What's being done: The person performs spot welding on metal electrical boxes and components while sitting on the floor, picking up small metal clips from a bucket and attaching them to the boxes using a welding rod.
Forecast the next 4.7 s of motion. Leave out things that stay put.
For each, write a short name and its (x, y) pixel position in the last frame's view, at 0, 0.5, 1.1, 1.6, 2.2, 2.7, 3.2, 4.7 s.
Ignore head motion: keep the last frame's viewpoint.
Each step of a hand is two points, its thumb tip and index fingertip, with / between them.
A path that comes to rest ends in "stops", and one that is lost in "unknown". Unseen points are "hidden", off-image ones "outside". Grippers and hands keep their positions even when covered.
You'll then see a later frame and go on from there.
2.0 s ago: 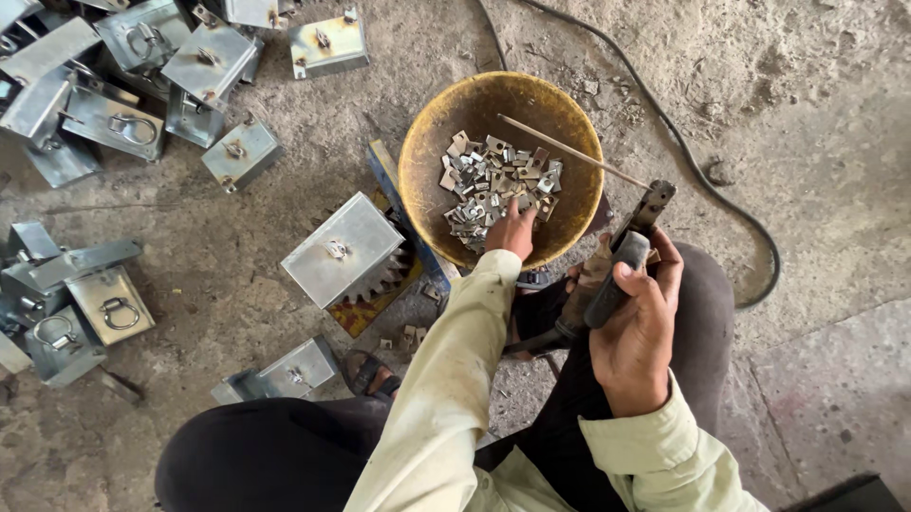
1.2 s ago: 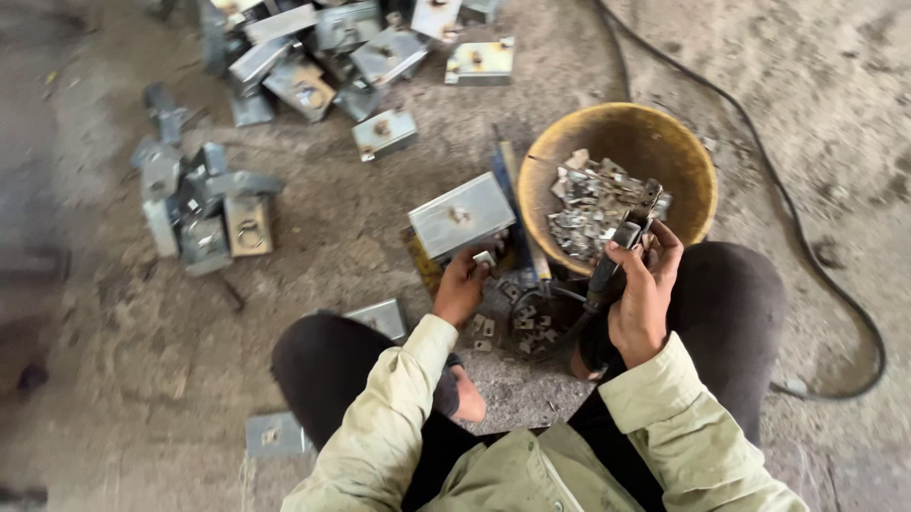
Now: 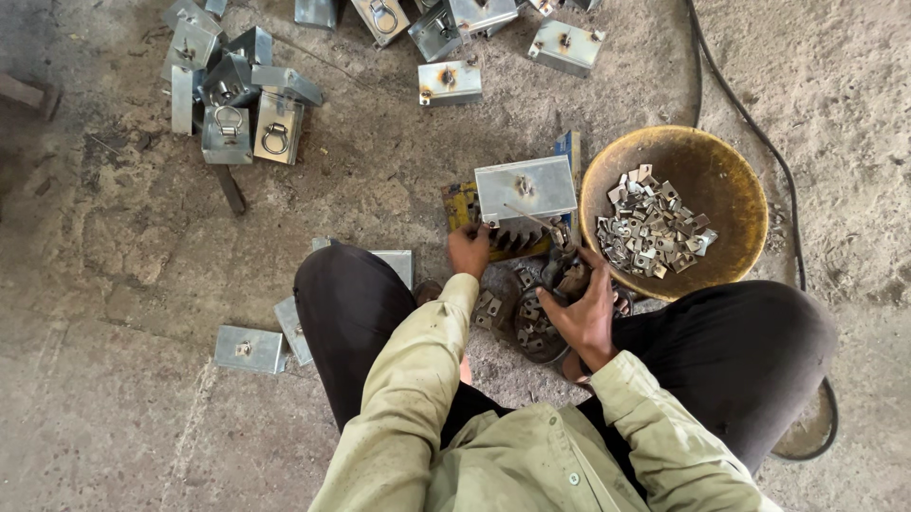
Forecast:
welding electrode holder with rod: (568, 270) (565, 274) (565, 271) (560, 277) (557, 279) (558, 277) (571, 269) (654, 268)
galvanized metal box: (525, 189) (525, 189) (525, 189) (525, 189) (525, 189) (525, 189) (525, 189) (536, 213)
left hand: (485, 225)/(481, 228) (486, 223)/(481, 227) (488, 222)/(483, 227) (488, 224)/(484, 226) (488, 232)/(481, 228) (490, 233)/(485, 230) (488, 228)/(487, 229) (517, 242)/(519, 239)
right hand: (540, 289)/(582, 251) (539, 293)/(578, 251) (536, 290)/(575, 248) (536, 295)/(573, 250) (536, 298)/(562, 257) (537, 296)/(568, 254) (545, 284)/(590, 241) (622, 272)/(680, 250)

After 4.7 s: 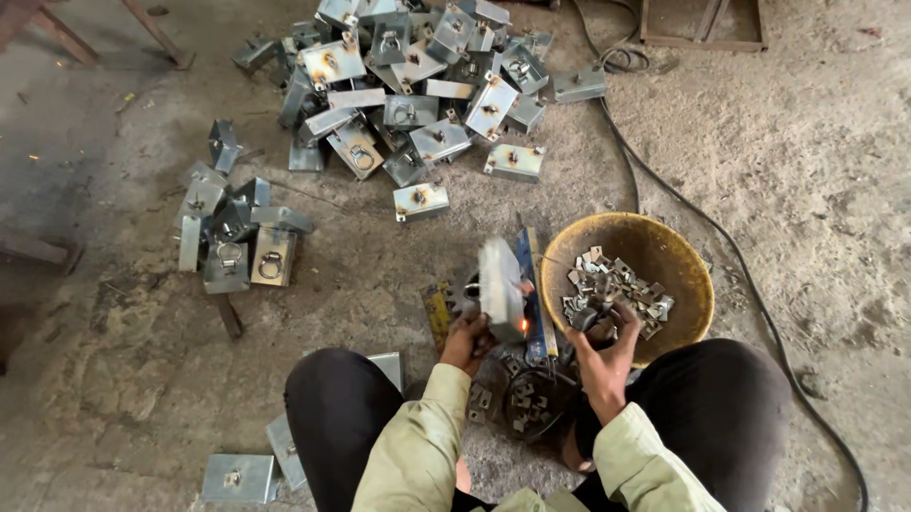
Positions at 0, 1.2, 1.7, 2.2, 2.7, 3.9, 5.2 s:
welding electrode holder with rod: (598, 321) (569, 340) (565, 342) (565, 343) (564, 340) (615, 316) (563, 302)
galvanized metal box: (500, 289) (480, 277) (484, 275) (487, 270) (486, 271) (494, 267) (495, 264)
left hand: (484, 316)/(485, 313) (478, 320)/(472, 313) (480, 318)/(475, 310) (480, 314)/(488, 306) (474, 315)/(480, 316) (506, 286)/(500, 282) (460, 303)/(458, 299)
right hand: (572, 329)/(616, 303) (551, 360)/(580, 316) (549, 357)/(574, 319) (551, 361)/(577, 320) (549, 357)/(575, 313) (596, 327)/(642, 297) (539, 310)/(584, 281)

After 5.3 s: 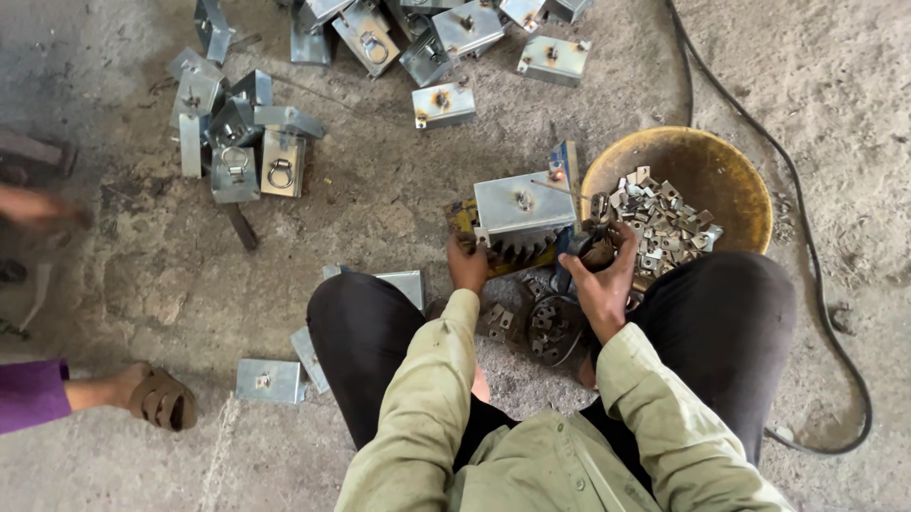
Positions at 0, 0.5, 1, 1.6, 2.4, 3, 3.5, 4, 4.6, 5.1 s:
welding electrode holder with rod: (592, 245) (559, 267) (557, 272) (552, 274) (545, 272) (545, 272) (616, 257) (636, 270) (627, 267) (582, 263)
galvanized metal box: (524, 203) (524, 203) (524, 203) (524, 203) (524, 203) (524, 203) (524, 203) (524, 199) (503, 213) (486, 192)
small metal clip with hole: (557, 174) (557, 174) (557, 174) (557, 174) (557, 174) (557, 174) (557, 174) (551, 165) (499, 163) (451, 162)
left hand: (482, 241)/(470, 233) (484, 237)/(481, 239) (482, 233)/(479, 236) (482, 234)/(478, 236) (484, 237)/(485, 240) (479, 235)/(472, 234) (488, 233)/(484, 233) (478, 162)/(474, 176) (495, 235)/(495, 217) (482, 233)/(480, 216)
right hand: (565, 259)/(614, 226) (534, 283)/(574, 241) (532, 288)/(570, 243) (529, 288)/(565, 243) (524, 291)/(551, 244) (523, 291)/(550, 246) (610, 249)/(645, 229) (655, 250)/(640, 254) (624, 260)/(646, 247) (557, 283)/(600, 239)

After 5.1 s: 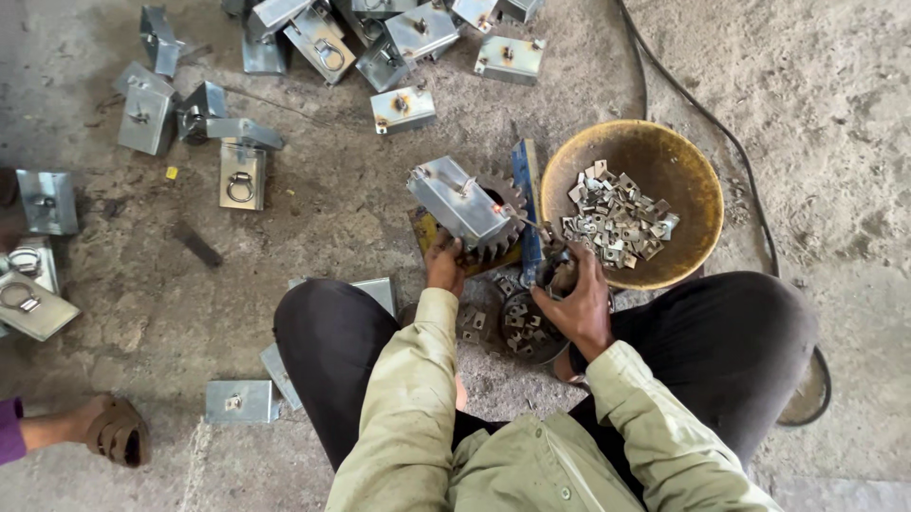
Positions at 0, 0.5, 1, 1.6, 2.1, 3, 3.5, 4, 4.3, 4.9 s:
welding electrode holder with rod: (558, 267) (545, 272) (544, 270) (548, 265) (601, 254) (603, 261) (573, 256) (558, 249) (569, 254) (564, 274)
galvanized metal box: hidden hidden hidden hidden hidden hidden (310, 315) (310, 315) (296, 325) (316, 359)
left hand: (459, 241)/(455, 224) (463, 244)/(459, 228) (462, 243)/(454, 226) (461, 239)/(447, 224) (467, 241)/(458, 225) (311, 284)/(279, 278) (353, 451)/(328, 454) (335, 325)/(327, 320) (316, 357)/(305, 352) (343, 379)/(338, 374)
right hand: (534, 288)/(574, 242) (527, 290)/(555, 245) (527, 287)/(553, 245) (528, 278)/(546, 251) (569, 262)/(615, 235) (586, 276)/(612, 246) (583, 239)/(566, 246) (566, 226)/(557, 243) (575, 232)/(567, 246) (573, 251)/(557, 259)

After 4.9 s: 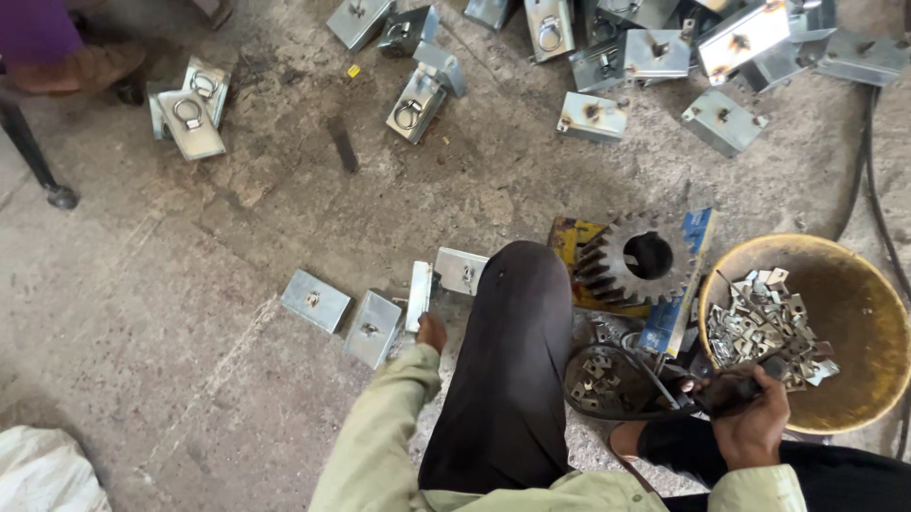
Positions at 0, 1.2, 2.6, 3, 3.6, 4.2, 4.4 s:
welding electrode holder with rod: (737, 387) (832, 408) outside outside outside outside outside
galvanized metal box: (420, 296) (650, 241) (706, 244) stops
small metal clip with hole: hidden hidden hidden hidden (772, 316) (753, 338) (758, 337)
left hand: (428, 327)/(426, 319) (602, 224)/(615, 221) (807, 388)/(867, 376) (769, 360)/(792, 359) (781, 325)/(784, 316) (768, 326)/(768, 326) (767, 328)/(775, 330)
right hand: (764, 373)/(739, 368) (861, 398)/(848, 393) outside outside outside outside outside

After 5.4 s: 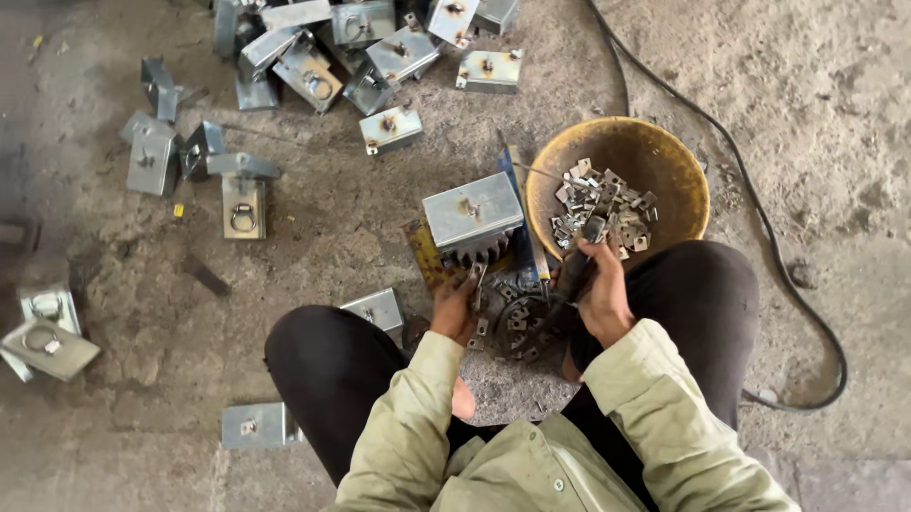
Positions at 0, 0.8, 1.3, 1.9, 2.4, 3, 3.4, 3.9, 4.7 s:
welding electrode holder with rod: (584, 256) (537, 248) (529, 246) (526, 244) (532, 253) (511, 279) (510, 280) stops
small metal clip with hole: (478, 272) (452, 262) (446, 253) (438, 242) (460, 246) (456, 248) (455, 248) (455, 248) hidden
left hand: (474, 275)/(478, 269) (454, 258)/(461, 257) (470, 274)/(453, 265) (443, 249)/(437, 248) (458, 251)/(456, 256) (448, 252)/(446, 254) (448, 252)/(445, 254) (446, 250)/(443, 252) (461, 256)/(462, 259)
right hand: (585, 242)/(573, 241) (513, 268)/(549, 222) (513, 271)/(543, 223) (510, 270)/(537, 219) (512, 281)/(555, 231) (493, 308)/(524, 258) (488, 309)/(522, 260) (484, 306)/(518, 256) (485, 307)/(509, 263)

